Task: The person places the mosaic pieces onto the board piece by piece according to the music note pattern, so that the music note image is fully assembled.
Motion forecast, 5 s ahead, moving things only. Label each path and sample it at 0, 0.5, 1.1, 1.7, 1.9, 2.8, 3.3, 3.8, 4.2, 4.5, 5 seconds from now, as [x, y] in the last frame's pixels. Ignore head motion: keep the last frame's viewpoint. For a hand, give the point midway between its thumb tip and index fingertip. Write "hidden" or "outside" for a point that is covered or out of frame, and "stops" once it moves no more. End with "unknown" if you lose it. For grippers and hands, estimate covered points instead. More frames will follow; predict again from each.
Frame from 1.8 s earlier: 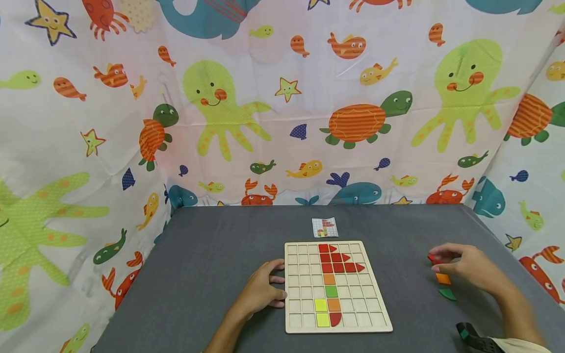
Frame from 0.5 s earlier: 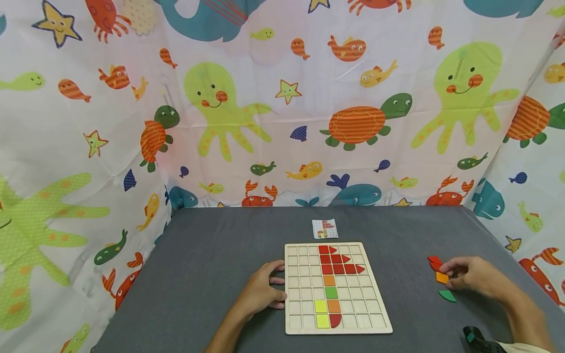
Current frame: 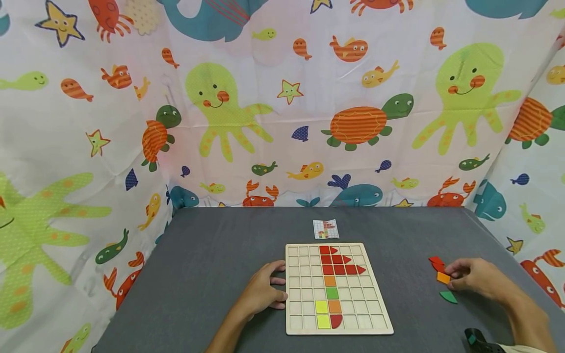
orange square mosaic tile: [443, 277] [441, 275] [409, 267] [366, 273] [356, 278] [316, 294] [308, 304] stops
right hand: [445, 277] [441, 276] [412, 268] [368, 274] [357, 278] [319, 296] [312, 305] [310, 307] [310, 307] [316, 299] [341, 290]

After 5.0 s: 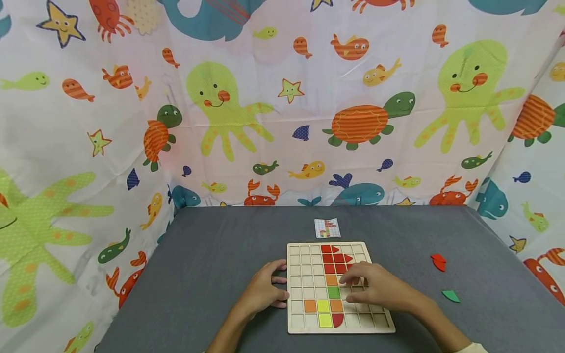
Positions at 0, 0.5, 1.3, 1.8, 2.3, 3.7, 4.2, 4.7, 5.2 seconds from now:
green quarter-circle mosaic tile: [450, 295] [450, 295] [450, 295] [450, 295] [452, 297] [385, 293] [352, 296] [327, 302] [314, 311]
right hand: [343, 289] [375, 286] [429, 287] [442, 293] [449, 298] [384, 295] [351, 298] [327, 304] [314, 314]

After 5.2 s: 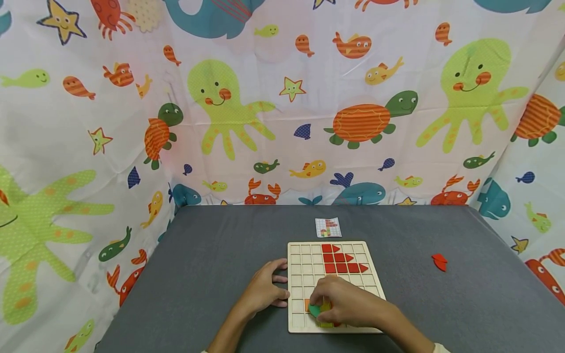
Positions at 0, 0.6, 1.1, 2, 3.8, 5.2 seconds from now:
right hand: [315, 313] [312, 320] [310, 323] [313, 311] [428, 255] [436, 267]

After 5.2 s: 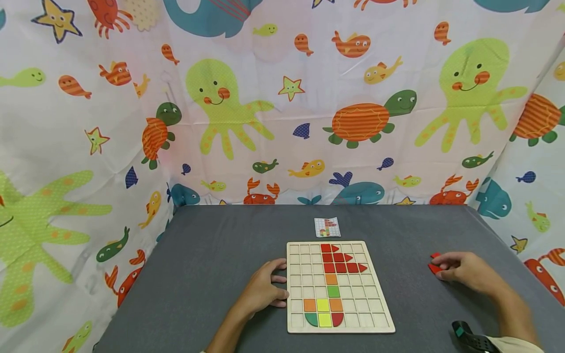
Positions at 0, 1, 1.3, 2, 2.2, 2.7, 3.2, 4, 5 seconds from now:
red quarter-circle mosaic tile: [434, 268] [423, 263] [408, 259] [367, 259] [358, 264] [343, 272] [329, 280] [319, 291] [321, 293]
right hand: [435, 267] [421, 263] [405, 260] [366, 261] [358, 265] [342, 273] [328, 281] [319, 290] [343, 267]

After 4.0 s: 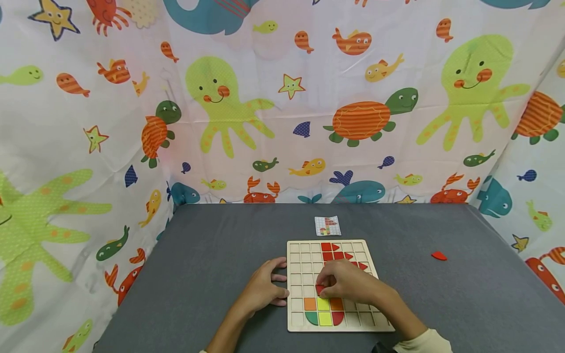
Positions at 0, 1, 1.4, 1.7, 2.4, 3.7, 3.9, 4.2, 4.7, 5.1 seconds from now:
red quarter-circle mosaic tile: [439, 256] [439, 256] [439, 256] hidden hidden [436, 261] [434, 261] [433, 262] [420, 256] [395, 253]
right hand: [319, 289] [343, 266] [369, 251] [385, 246] [419, 248] [437, 259] [436, 260] [433, 259] [418, 257] [393, 254]

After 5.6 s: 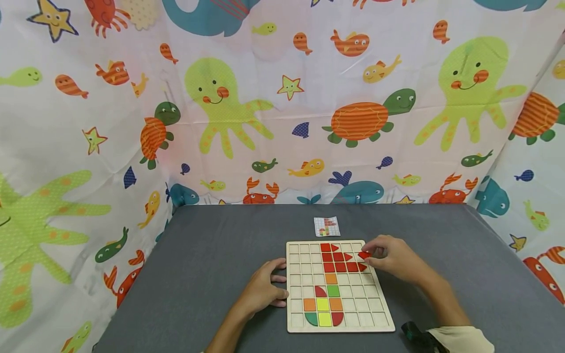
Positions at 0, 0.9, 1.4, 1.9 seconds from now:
red quarter-circle mosaic tile: [364, 255] [328, 276] [312, 287] hidden
right hand: [363, 256] [327, 276] [312, 288] unknown

